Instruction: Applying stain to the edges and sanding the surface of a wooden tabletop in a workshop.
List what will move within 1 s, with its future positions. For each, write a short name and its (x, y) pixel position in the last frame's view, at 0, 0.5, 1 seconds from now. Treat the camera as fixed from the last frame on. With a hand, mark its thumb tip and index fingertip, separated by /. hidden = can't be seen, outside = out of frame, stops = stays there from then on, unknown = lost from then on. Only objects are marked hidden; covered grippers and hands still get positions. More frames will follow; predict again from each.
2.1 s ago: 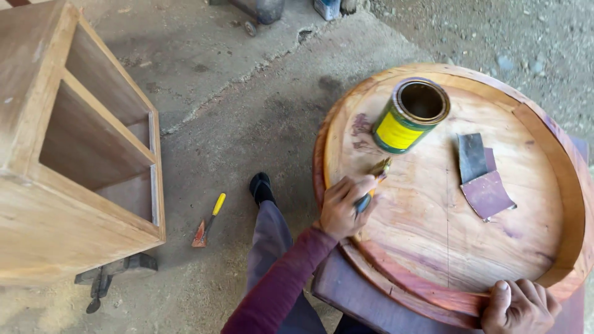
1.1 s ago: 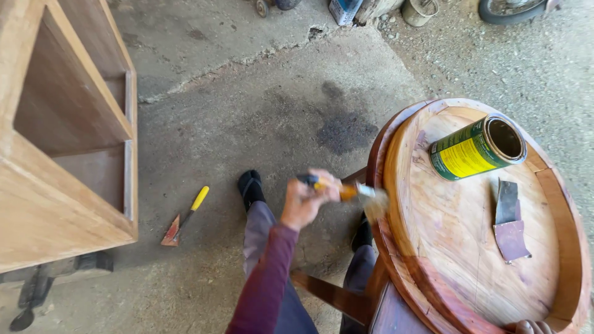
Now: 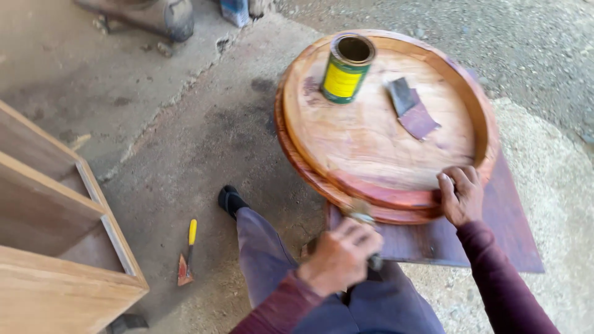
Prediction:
paintbrush: (365, 232) (342, 219) (556, 278)
left hand: (363, 252)/(377, 243) (339, 233)/(356, 220) (564, 305)/(577, 304)
right hand: (445, 175)/(445, 175) (572, 263)/(566, 261) outside

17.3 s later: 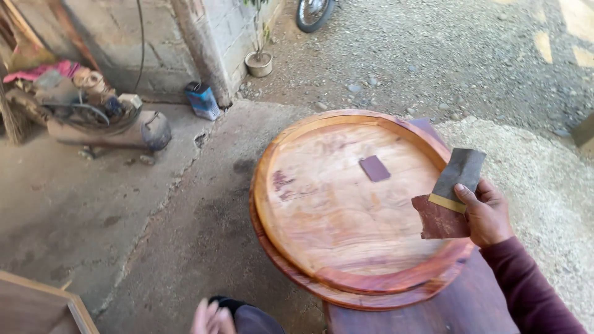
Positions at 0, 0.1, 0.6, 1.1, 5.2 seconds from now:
round wooden tabletop: (357, 209) (357, 209) (357, 209) (357, 209) (365, 165)
grey and maroon sandpaper sheets: (450, 197) (473, 203) (512, 280) (533, 275) hidden
small maroon sandpaper piece: (375, 168) (375, 168) (381, 154) (386, 170) hidden
right hand: (461, 187)/(458, 178) (488, 194)/(483, 184) (526, 269)/(524, 257) (557, 267)/(553, 257) (462, 228)/(465, 220)

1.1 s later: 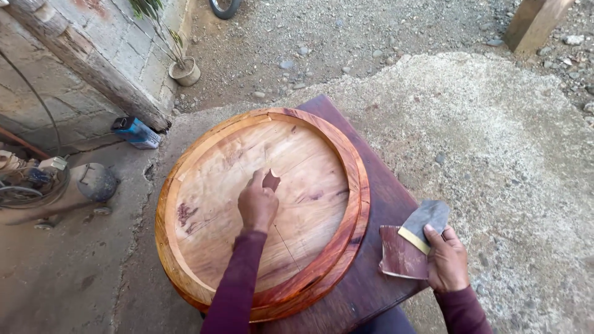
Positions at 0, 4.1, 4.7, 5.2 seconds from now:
round wooden tabletop: (263, 212) (181, 215) (178, 190) (212, 146)
right hand: (429, 228)/(427, 220) (246, 261)/(258, 248) (206, 98)/(257, 144) outside/(285, 38)

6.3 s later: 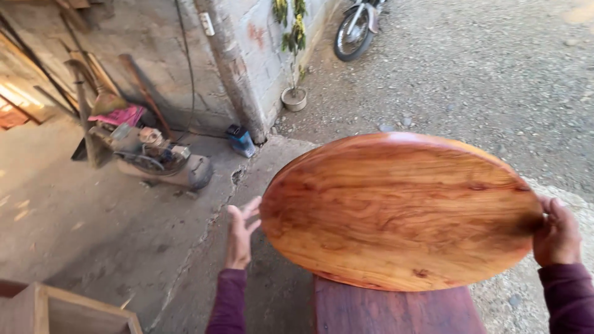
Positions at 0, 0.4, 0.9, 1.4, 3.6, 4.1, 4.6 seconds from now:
round wooden tabletop: (399, 213) (403, 216) (398, 231) (389, 269) (392, 313) stops
left hand: (225, 204)/(254, 192) (263, 188)/(275, 185) (255, 220)/(259, 211) (280, 234)/(276, 251) outside outside outside
right hand: (557, 205)/(528, 198) (538, 219)/(531, 213) (579, 246)/(563, 241) (505, 253)/(507, 271) unknown

